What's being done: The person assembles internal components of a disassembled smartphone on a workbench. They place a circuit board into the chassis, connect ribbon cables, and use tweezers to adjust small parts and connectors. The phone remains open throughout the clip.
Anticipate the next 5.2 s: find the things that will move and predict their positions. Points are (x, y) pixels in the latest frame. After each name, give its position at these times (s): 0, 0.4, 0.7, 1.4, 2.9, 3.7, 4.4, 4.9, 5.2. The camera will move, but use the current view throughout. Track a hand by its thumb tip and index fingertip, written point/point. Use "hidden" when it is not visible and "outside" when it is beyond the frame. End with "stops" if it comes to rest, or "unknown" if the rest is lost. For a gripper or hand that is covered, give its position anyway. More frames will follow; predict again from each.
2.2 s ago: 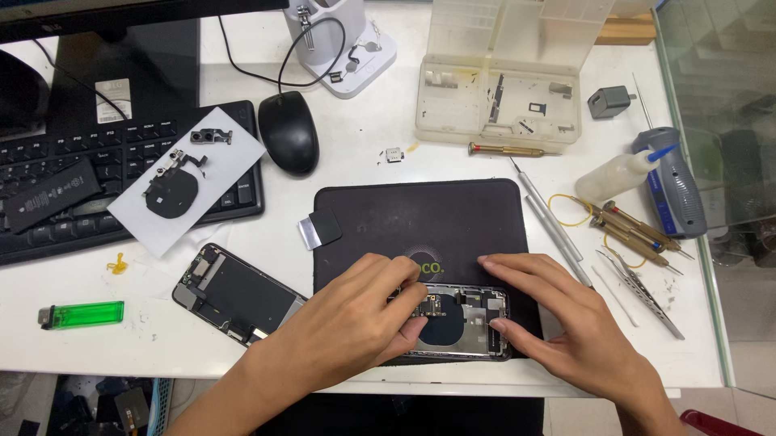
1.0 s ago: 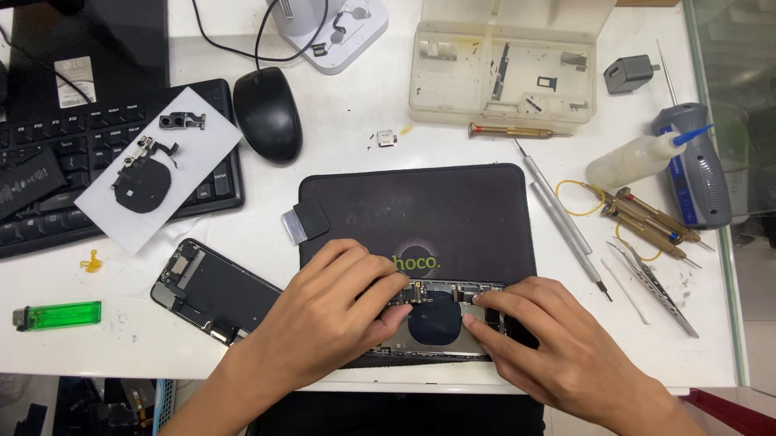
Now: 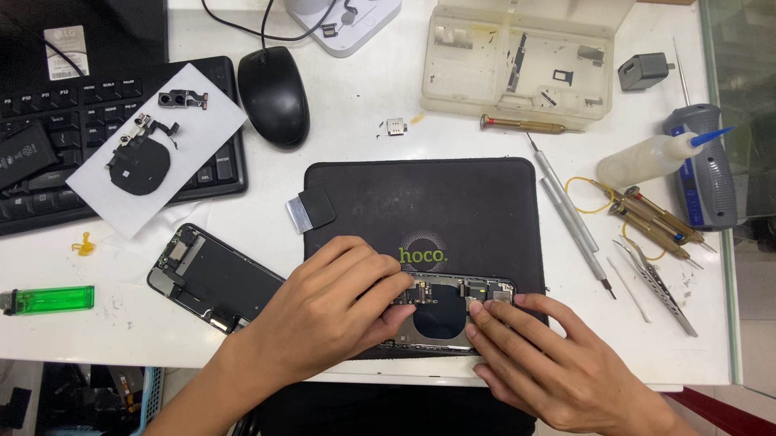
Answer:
phone circuit board: (406, 294) (414, 300) (417, 303) (417, 301) (388, 284) (415, 294) (446, 289) stops
left hand: (413, 312)/(403, 286) (416, 320)/(410, 292) (418, 323)/(415, 295) (421, 322)/(416, 293) (388, 302)/(385, 271) (411, 317)/(408, 286) (438, 309)/(440, 280) (443, 307)/(445, 279) (445, 307)/(445, 279)
right hand: (479, 367)/(471, 324) (476, 368)/(469, 329) (476, 364)/(467, 330) (481, 363)/(475, 324) (475, 382)/(469, 326) (490, 334)/(485, 274) (497, 313)/(493, 269) (494, 313)/(489, 273) (491, 315)/(486, 275)

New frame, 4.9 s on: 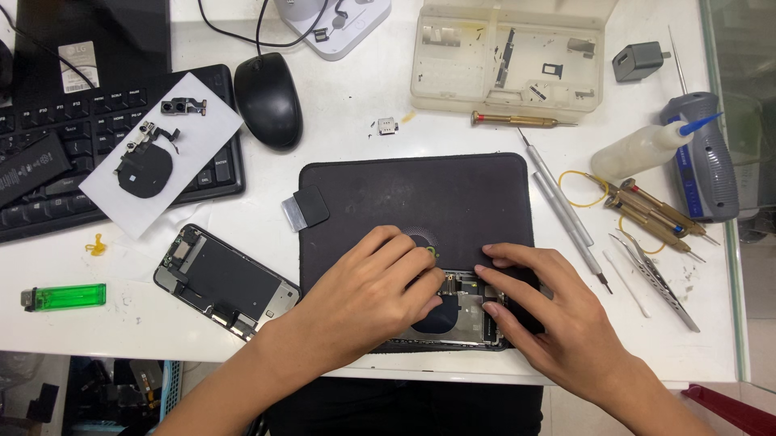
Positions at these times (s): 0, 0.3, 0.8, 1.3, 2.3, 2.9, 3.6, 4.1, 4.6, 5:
phone circuit board: (439, 286) (443, 285) (443, 284) (434, 292) (438, 301) (442, 295) stops
left hand: (434, 305)/(435, 276) (436, 305)/(435, 276) (436, 303)/(437, 277) (430, 314)/(440, 247) (390, 368)/(385, 263) (402, 366)/(399, 305) (401, 369)/(396, 307) stops
right hand: (486, 310)/(480, 270) (483, 312)/(477, 273) (482, 312)/(478, 273) (446, 320)/(441, 277) (452, 316)/(449, 287) (460, 312)/(455, 282) (462, 313)/(456, 283) (456, 311)/(450, 283) (459, 311)/(447, 283) (463, 309)/(449, 282)

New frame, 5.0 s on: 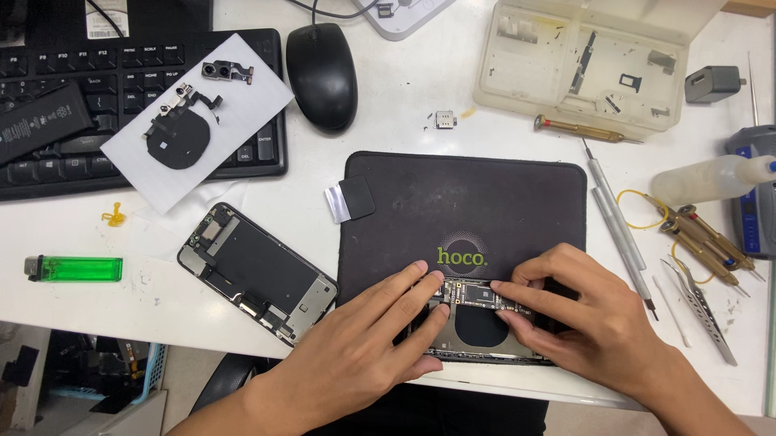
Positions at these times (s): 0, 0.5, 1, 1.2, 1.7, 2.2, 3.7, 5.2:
left hand: (441, 373)/(438, 308) (440, 375)/(439, 308) (441, 373)/(442, 313) (442, 372)/(441, 311) (442, 374)/(441, 310) (441, 376)/(440, 310) (460, 335)/(450, 297) (474, 307)/(469, 278)
right hand: (506, 314)/(498, 285) (503, 315)/(496, 286) (507, 314)/(501, 281) (506, 315)/(500, 284) (504, 315)/(499, 285) (504, 317)/(497, 284) (498, 313)/(495, 281) (510, 331)/(517, 298)

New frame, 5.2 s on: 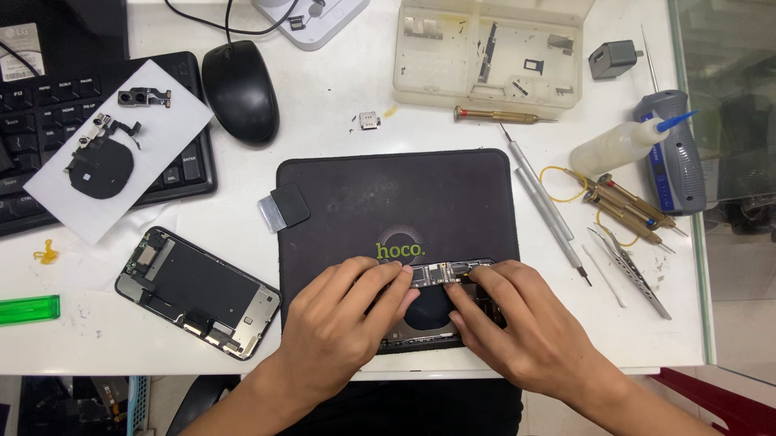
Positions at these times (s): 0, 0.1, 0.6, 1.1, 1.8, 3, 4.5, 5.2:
left hand: (414, 296)/(406, 269) (415, 297)/(407, 269) (408, 298)/(407, 273) (407, 302)/(404, 281) (402, 307)/(403, 283) (401, 308)/(405, 278) (397, 306)/(409, 281) (398, 313)/(412, 280)
right hand: (455, 315)/(454, 283) (447, 324)/(455, 282) (456, 313)/(462, 278) (472, 290)/(461, 268) (463, 294)/(464, 270) (456, 331)/(448, 302) (462, 292)/(452, 269) (470, 291)/(459, 263)

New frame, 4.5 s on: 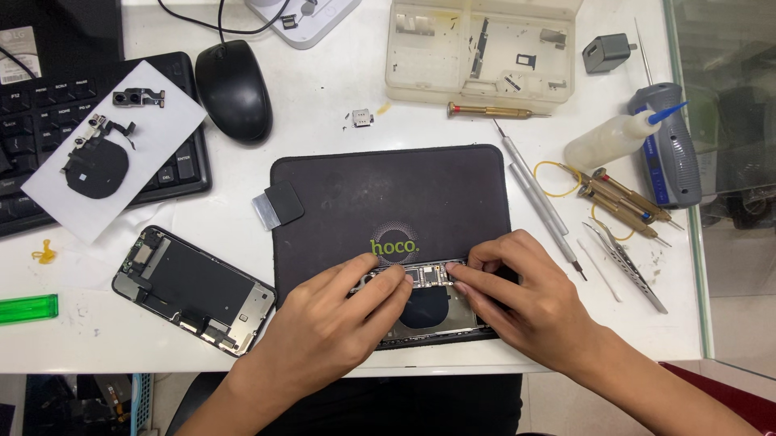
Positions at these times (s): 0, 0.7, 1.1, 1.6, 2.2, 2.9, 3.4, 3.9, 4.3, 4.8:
left hand: (394, 304)/(406, 280) (395, 312)/(409, 278) (391, 305)/(419, 267) (395, 375)/(394, 295) (386, 365)/(374, 300) (361, 371)/(372, 296) (350, 360)/(361, 301) (339, 349)/(360, 299) (337, 344)/(362, 297) (349, 309)/(349, 293)
right hand: (459, 290)/(449, 267) (467, 289)/(456, 261) (462, 308)/(448, 284) (455, 311)/(444, 282) (438, 311)/(414, 283) (439, 311)/(413, 282) (436, 312)/(412, 281) stops

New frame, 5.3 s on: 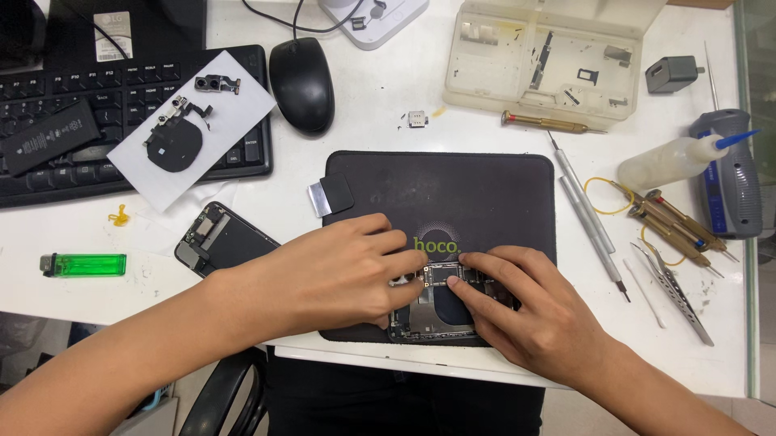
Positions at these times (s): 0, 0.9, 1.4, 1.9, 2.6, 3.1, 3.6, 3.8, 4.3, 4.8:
left hand: (375, 325)/(404, 286) (381, 319)/(409, 281) (379, 328)/(409, 285) (387, 324)/(413, 289) (379, 322)/(413, 282) (380, 320)/(402, 284) (392, 286)/(390, 275) (393, 275)/(387, 269) (388, 278)/(397, 266) (405, 370)/(382, 259)

